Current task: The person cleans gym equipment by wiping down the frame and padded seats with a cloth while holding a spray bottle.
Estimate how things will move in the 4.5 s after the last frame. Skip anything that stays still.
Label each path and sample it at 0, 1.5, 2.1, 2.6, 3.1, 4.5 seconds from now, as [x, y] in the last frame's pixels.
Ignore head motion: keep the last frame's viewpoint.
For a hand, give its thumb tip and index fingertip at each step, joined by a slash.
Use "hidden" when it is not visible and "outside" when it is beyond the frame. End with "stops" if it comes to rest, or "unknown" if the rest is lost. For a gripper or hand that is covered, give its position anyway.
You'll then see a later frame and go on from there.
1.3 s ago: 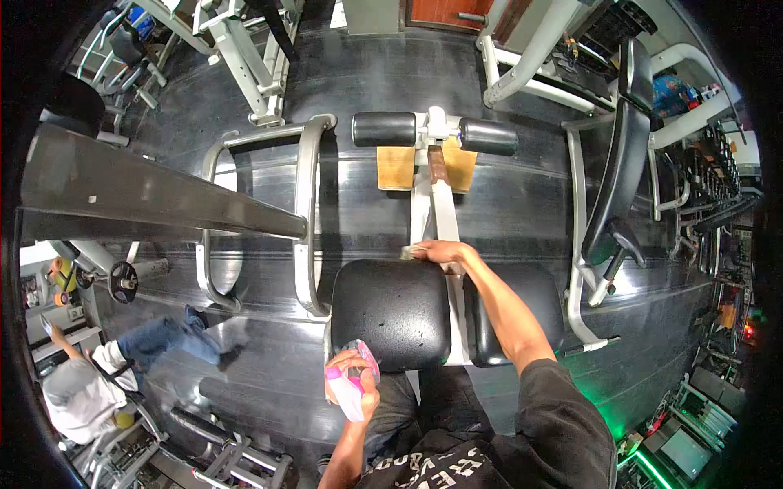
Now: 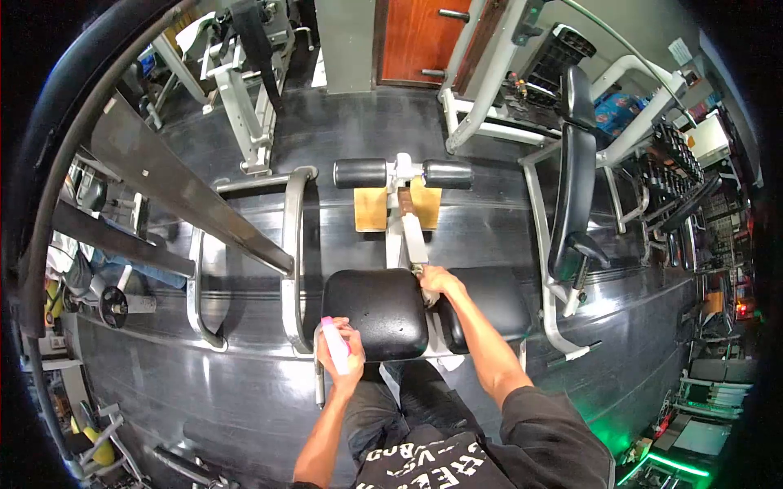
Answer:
pink and white spray bottle: [334, 345] [334, 427] [320, 453] [316, 422] [339, 409] [254, 434]
beige cleaning cloth: [426, 285] [426, 377] [424, 341] [450, 317] [399, 266] [412, 349]
left hand: [357, 328]/[349, 329] [345, 414]/[340, 408] [324, 441]/[319, 433] [328, 407]/[325, 400] [359, 391]/[355, 385] [264, 422]/[261, 417]
right hand: [418, 273]/[422, 271] [432, 366]/[430, 343] [416, 347]/[433, 329] [449, 319]/[464, 304] [403, 251]/[413, 255] [409, 355]/[426, 345]

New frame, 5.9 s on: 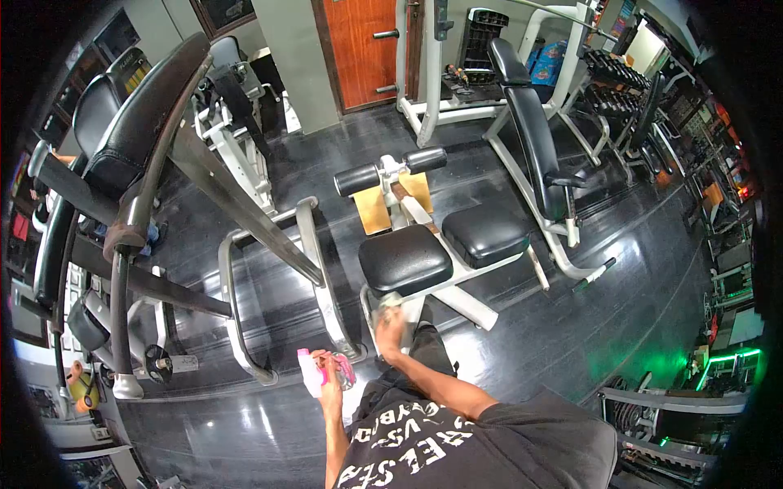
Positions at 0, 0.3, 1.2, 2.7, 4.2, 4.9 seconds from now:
pink and white spray bottle: [324, 372] [321, 371] [341, 328] [365, 360] [383, 307] [388, 312]
beige cleaning cloth: [389, 308] [361, 305] [380, 260] [376, 289] [428, 231] [359, 241]
left hand: [330, 354]/[324, 350] [324, 354]/[319, 349] [350, 312]/[344, 308] [360, 343]/[358, 343] [389, 289]/[380, 286] [386, 296]/[380, 296]
right hand: [381, 314]/[384, 305] [367, 317]/[362, 300] [386, 265]/[382, 247] [374, 303]/[371, 299] [430, 218]/[417, 224] [367, 241]/[361, 242]

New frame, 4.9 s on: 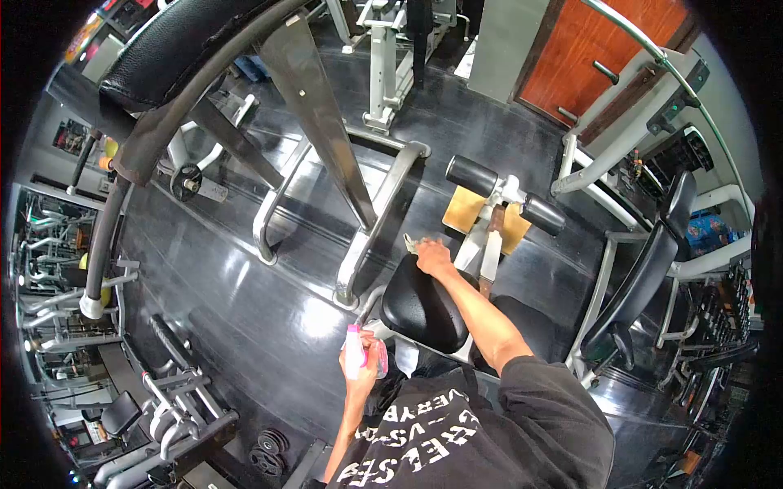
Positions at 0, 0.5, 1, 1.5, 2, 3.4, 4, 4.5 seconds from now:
pink and white spray bottle: [363, 353] [354, 337] [351, 347] [349, 336] [358, 349] [324, 379] [349, 363] [392, 301]
beige cleaning cloth: [416, 246] [383, 312] [411, 256] [390, 313] [439, 253] [398, 327] [417, 329] [469, 255]
left hand: [375, 340]/[371, 334] [367, 325]/[365, 323] [362, 334]/[358, 327] [360, 323]/[359, 325] [368, 336]/[365, 334] [340, 374]/[339, 371] [369, 360]/[368, 351] [410, 294]/[407, 286]
right hand: [421, 254]/[417, 247] [403, 313]/[393, 305] [418, 270]/[413, 264] [404, 333]/[393, 319] [434, 251]/[438, 244] [404, 346]/[399, 326] [425, 331]/[428, 316] [468, 255]/[468, 244]

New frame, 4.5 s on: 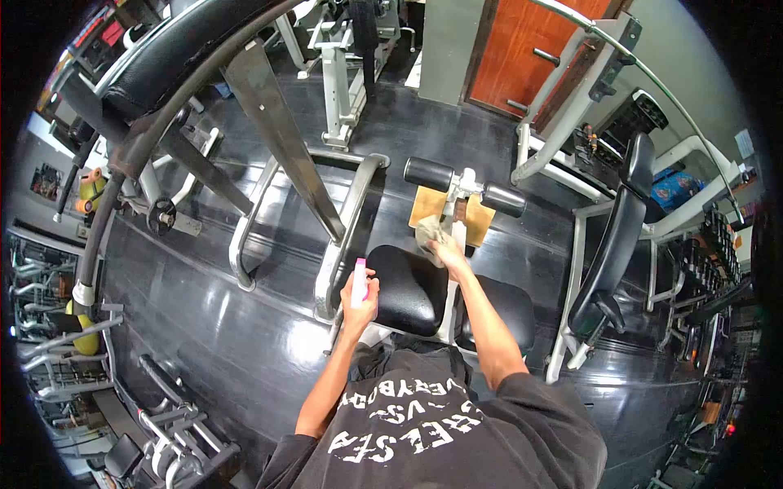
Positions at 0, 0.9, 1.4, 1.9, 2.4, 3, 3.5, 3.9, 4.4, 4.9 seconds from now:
beige cleaning cloth: [431, 238] [400, 299] [404, 251] [391, 301] [403, 310] [399, 362] [385, 341] [393, 317] [394, 323] [389, 313]
left hand: [376, 276]/[373, 269] [372, 278]/[370, 274] [371, 281]/[369, 277] [376, 291]/[370, 275] [377, 293]/[373, 277] [381, 297]/[379, 279] stops
right hand: [429, 238]/[429, 230] [413, 309]/[410, 301] [408, 262]/[407, 254] [390, 320]/[391, 302] [394, 330]/[407, 314] [396, 360]/[409, 351] [376, 352]/[394, 347] [379, 333]/[391, 321] [381, 339]/[395, 323] [388, 329]/[395, 311]

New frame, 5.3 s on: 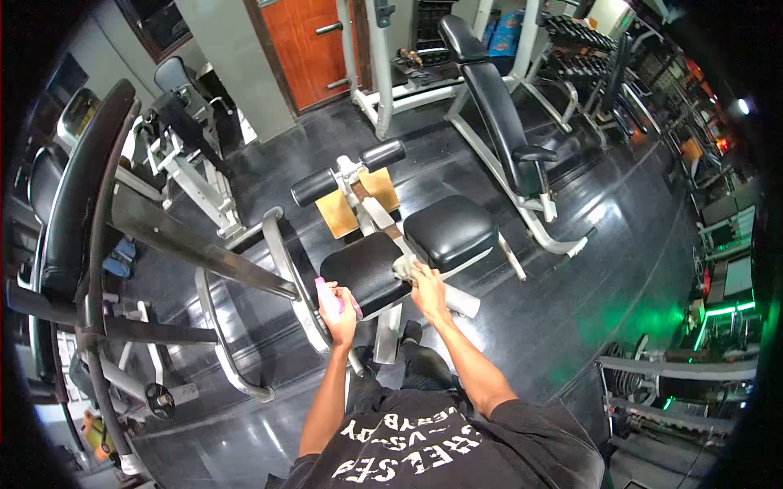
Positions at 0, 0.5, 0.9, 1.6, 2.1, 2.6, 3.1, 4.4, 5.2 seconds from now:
pink and white spray bottle: [334, 300] [334, 304] [336, 309] [332, 296] [332, 305] [333, 308] [332, 302] [332, 274] [349, 274]
beige cleaning cloth: [406, 268] [402, 254] [371, 302] [399, 269] [385, 303] [339, 249] [344, 233] [389, 275] [382, 260]
left hand: [347, 286]/[337, 281] [344, 290]/[332, 285] [348, 294]/[333, 289] [347, 287]/[334, 280] [344, 290]/[333, 287] [338, 291]/[333, 291] [335, 284]/[333, 285] [345, 264]/[335, 258] [357, 263]/[348, 256]
right hand: [417, 283]/[410, 267] [410, 274]/[399, 260] [378, 301]/[370, 295] [409, 273]/[398, 260] [396, 295]/[383, 286] [348, 250]/[344, 252] [356, 227]/[345, 223] [409, 268]/[394, 272] [401, 261]/[389, 265]

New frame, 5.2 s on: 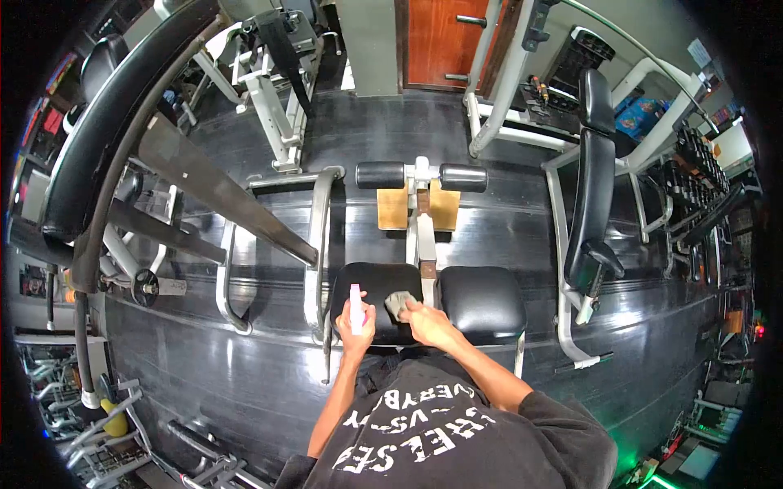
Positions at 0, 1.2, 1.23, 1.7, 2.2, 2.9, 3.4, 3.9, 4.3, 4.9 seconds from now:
pink and white spray bottle: [357, 311] [359, 326] [358, 325] [360, 323] [362, 322] [361, 314] [361, 314] [365, 312] [366, 318] [370, 320]
beige cleaning cloth: [399, 306] [414, 323] [414, 323] [386, 271] [389, 258] [428, 280] [428, 321] [432, 284] [410, 278] [412, 287]
right hand: [415, 317]/[403, 313] [426, 322]/[415, 317] [426, 318]/[416, 313] [396, 278]/[393, 270] [394, 257]/[395, 250] [422, 274]/[425, 276] [423, 308]/[431, 313] [439, 276]/[438, 274] [416, 291]/[414, 285] [417, 268]/[424, 273]

